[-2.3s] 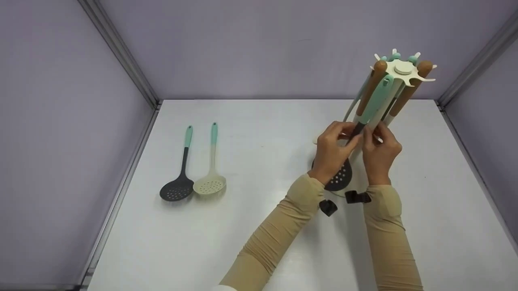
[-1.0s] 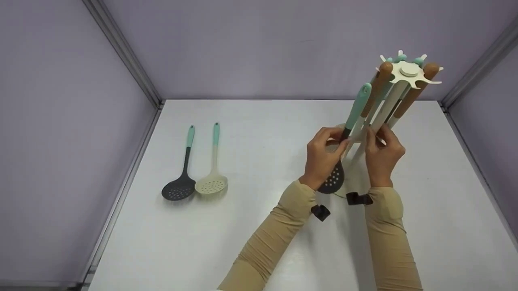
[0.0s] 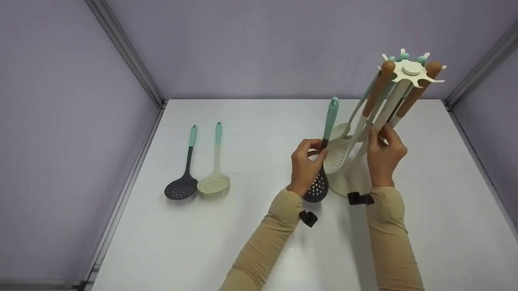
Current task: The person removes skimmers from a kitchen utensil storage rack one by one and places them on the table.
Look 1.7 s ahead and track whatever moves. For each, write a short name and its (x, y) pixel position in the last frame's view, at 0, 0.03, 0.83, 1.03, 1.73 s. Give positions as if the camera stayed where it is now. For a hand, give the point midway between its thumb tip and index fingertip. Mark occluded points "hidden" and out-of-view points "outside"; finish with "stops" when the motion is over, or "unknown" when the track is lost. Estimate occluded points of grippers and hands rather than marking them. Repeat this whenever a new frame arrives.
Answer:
black skimmer with teal handle: (324, 147) (323, 147) (297, 148) (291, 148) (278, 149)
left hand: (326, 145) (325, 145) (299, 145) (294, 145) (279, 145)

